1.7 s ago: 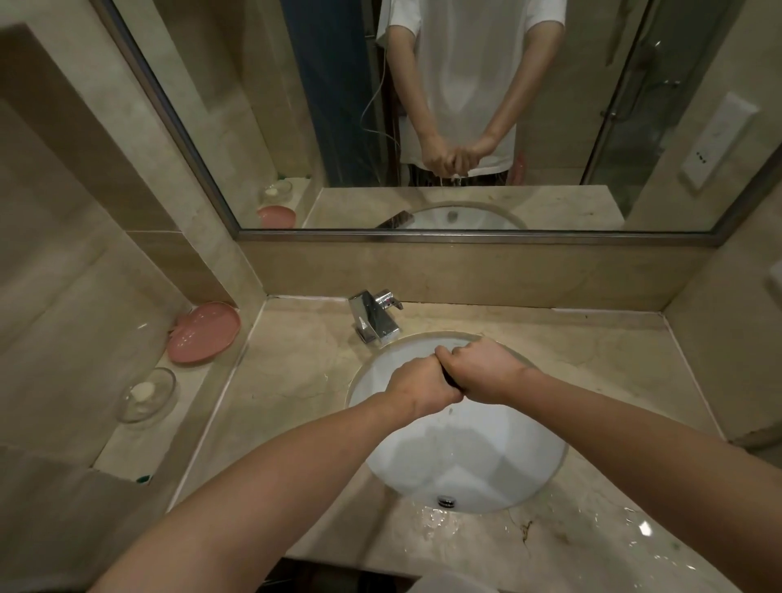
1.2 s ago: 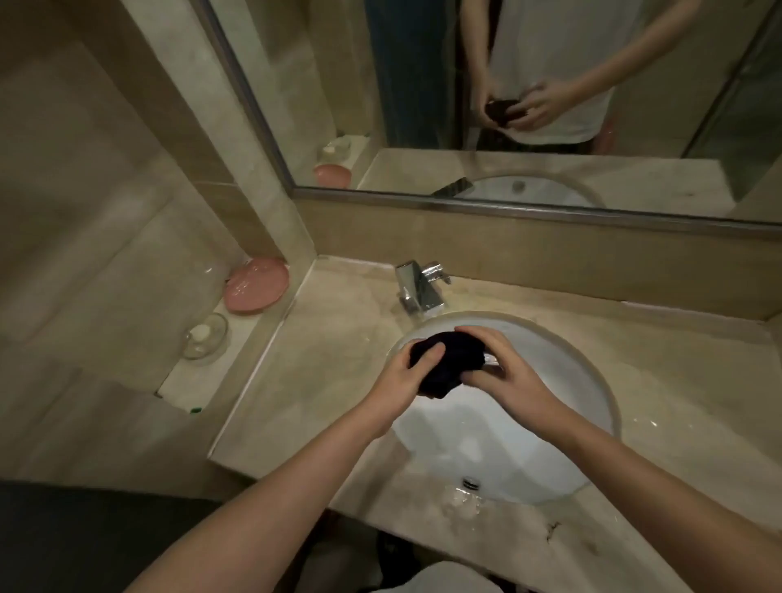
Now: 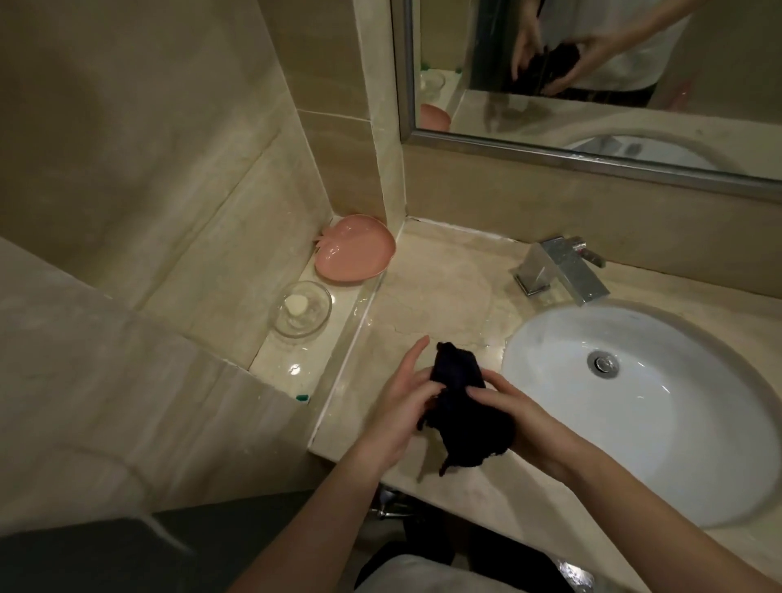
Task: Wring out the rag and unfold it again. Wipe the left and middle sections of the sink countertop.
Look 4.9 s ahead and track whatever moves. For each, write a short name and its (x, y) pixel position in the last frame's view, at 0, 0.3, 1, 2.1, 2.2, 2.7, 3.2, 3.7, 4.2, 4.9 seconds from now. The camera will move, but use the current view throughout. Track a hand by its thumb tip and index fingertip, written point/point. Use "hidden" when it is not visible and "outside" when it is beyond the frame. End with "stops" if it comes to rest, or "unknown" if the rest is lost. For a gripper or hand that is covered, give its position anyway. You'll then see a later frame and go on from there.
dark navy rag: (464, 410) (462, 416) (436, 401) (452, 382) (435, 375) (410, 292) (409, 283) (486, 277) (420, 272) (438, 339)
left hand: (442, 388)/(431, 340) (455, 396)/(456, 390) (400, 393)/(400, 371) (381, 341)/(379, 326) (380, 338)/(378, 322) (381, 340)/(374, 323) (380, 339)/(373, 320) (381, 343)/(375, 327) stops
right hand: (460, 399)/(454, 376) (468, 388)/(448, 381) (449, 417)/(440, 384) (417, 384)/(421, 353) (407, 382)/(404, 347) (386, 273)/(397, 252) (387, 276)/(401, 253) (476, 267)/(497, 253) (391, 274)/(405, 253) (415, 342)/(429, 315)

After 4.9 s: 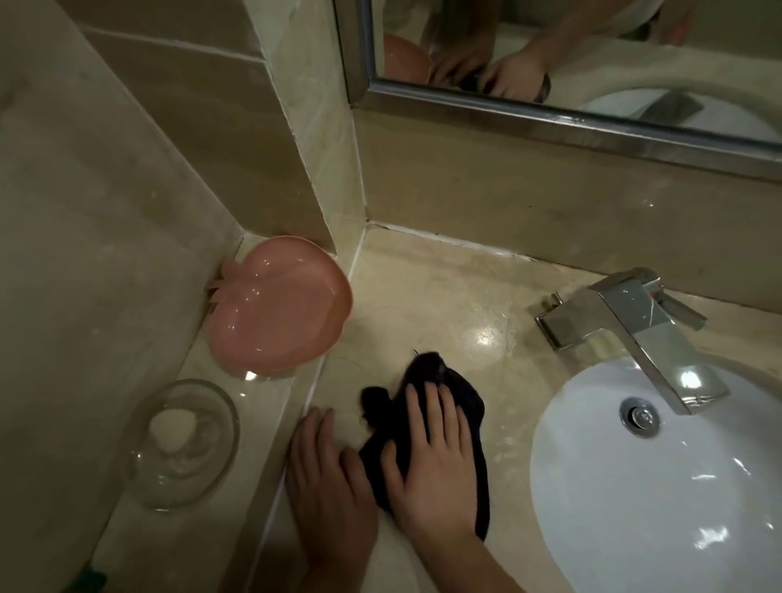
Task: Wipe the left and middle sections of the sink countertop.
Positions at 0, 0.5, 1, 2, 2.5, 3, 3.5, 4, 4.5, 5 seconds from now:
dark navy rag: (428, 434) (453, 363) (447, 484) (456, 505) outside outside outside outside outside outside
left hand: (342, 450)/(328, 418) (339, 450)/(330, 415) (340, 450)/(329, 417) outside/(313, 564) outside/(304, 571) outside/(311, 562) outside outside outside outside
right hand: (392, 442)/(412, 390) (431, 359)/(442, 318) (414, 487)/(435, 433) (438, 506)/(453, 449) outside/(375, 561) outside/(462, 562) outside outside outside outside

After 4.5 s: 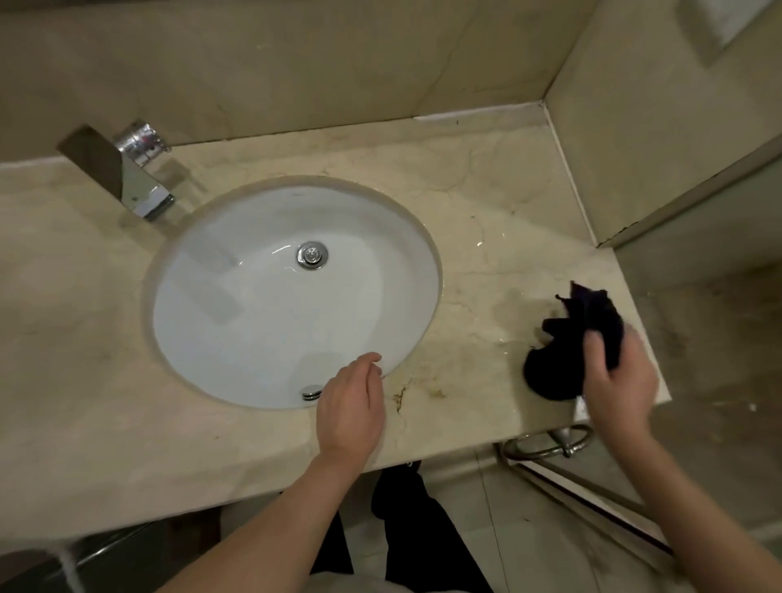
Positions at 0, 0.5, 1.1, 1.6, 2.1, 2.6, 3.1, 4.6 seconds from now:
dark navy rag: (574, 342) (470, 339) (549, 341) (427, 368) (593, 324) (472, 341) (513, 285) (451, 132)
left hand: (366, 371)/(374, 356) (365, 369)/(374, 359) (363, 369)/(372, 358) (362, 369)/(373, 360) (363, 370)/(374, 362) (371, 370)/(381, 373) (411, 307)/(432, 322) (414, 302)/(434, 321)
right hand: (595, 332)/(600, 318) (458, 342)/(483, 308) (571, 312)/(574, 298) (414, 382)/(446, 337) (583, 328)/(616, 316) (471, 347)/(478, 307) (523, 294)/(509, 256) (449, 153)/(452, 130)

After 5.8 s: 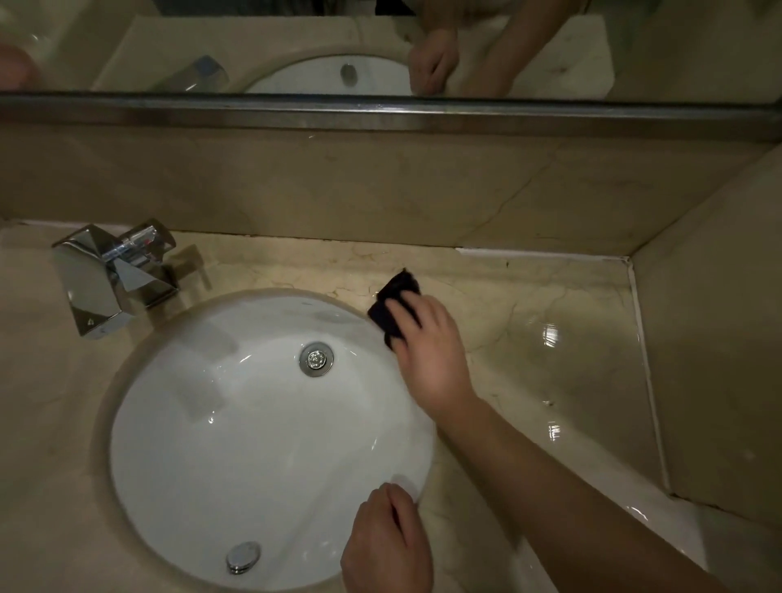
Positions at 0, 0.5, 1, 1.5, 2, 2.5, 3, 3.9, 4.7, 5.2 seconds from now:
dark navy rag: (395, 306) (551, 299) (384, 276) (249, 259) (194, 341) (180, 332) (166, 324) (26, 296) (50, 356) (79, 306)
left hand: (388, 489)/(403, 518) (394, 488)/(410, 516) (291, 480)/(315, 472) (92, 451)/(77, 416) (95, 451)/(77, 413) (99, 454)/(75, 415) (93, 455)/(75, 414) (42, 449)/(56, 413) (29, 437)/(42, 402) (28, 439)/(28, 405)
right hand: (399, 341)/(395, 304) (540, 315)/(560, 289) (379, 297)/(391, 273) (250, 276)/(257, 251) (201, 339)/(189, 321) (175, 304)/(162, 279) (181, 326)/(167, 302) (30, 305)/(12, 271) (51, 370)/(37, 332) (74, 327)/(79, 301)

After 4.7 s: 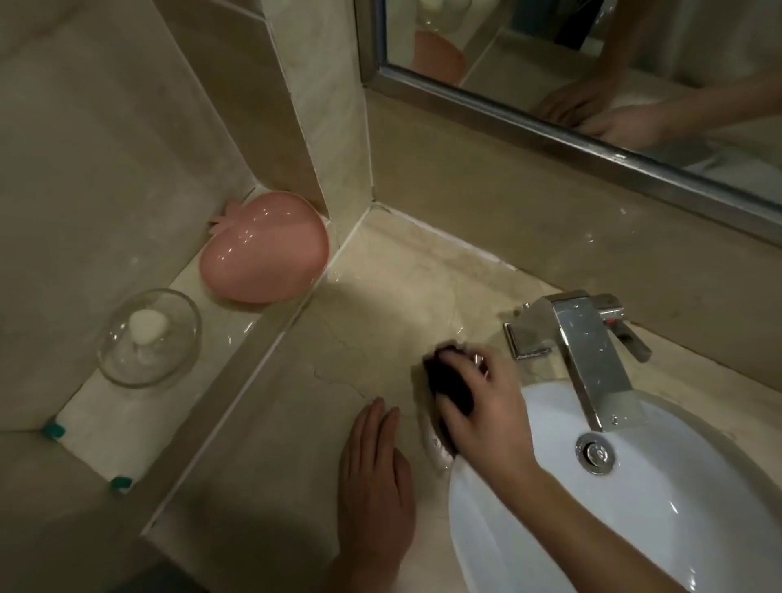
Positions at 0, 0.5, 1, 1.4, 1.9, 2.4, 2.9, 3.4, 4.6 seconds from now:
dark navy rag: (450, 385) (445, 324) (454, 439) (287, 369) (516, 401) (243, 466) (407, 497) (383, 542) outside
left hand: (396, 452)/(397, 412) (391, 452)/(394, 414) (400, 452)/(404, 413) (248, 452)/(246, 422) (267, 451)/(264, 420) (202, 493)/(210, 450) (210, 545)/(222, 498) (213, 555)/(227, 510) outside
right hand: (445, 398)/(443, 354) (438, 346)/(441, 317) (449, 437)/(450, 407) (270, 399)/(278, 362) (507, 409)/(515, 381) (212, 502)/(228, 451) (389, 520)/(408, 474) (365, 582)/(373, 530) outside

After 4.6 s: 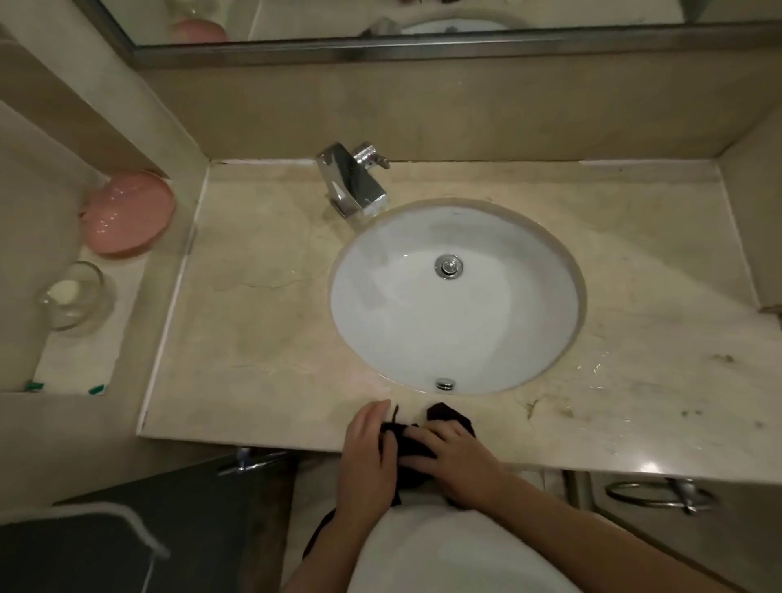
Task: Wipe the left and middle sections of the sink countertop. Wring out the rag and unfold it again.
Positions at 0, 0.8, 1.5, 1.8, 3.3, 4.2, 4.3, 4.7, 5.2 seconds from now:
dark navy rag: (423, 445) (732, 373) (667, 282) (679, 259) (400, 179) (430, 288) (443, 291) (410, 296) (435, 328)
left hand: (384, 427)/(387, 400) (471, 417)/(462, 388) (465, 397)/(467, 391) (464, 371)/(480, 375) (423, 372)/(423, 378) (408, 298)/(422, 276) (416, 301)/(432, 283) (450, 305)/(450, 295) (488, 354)/(474, 342)
right hand: (434, 476)/(404, 463) (713, 386)/(727, 369) (668, 286)/(677, 260) (668, 269)/(677, 258) (402, 199)/(390, 175) (428, 302)/(422, 266) (444, 285)/(439, 254) (478, 329)/(435, 280) (463, 330)/(423, 295)

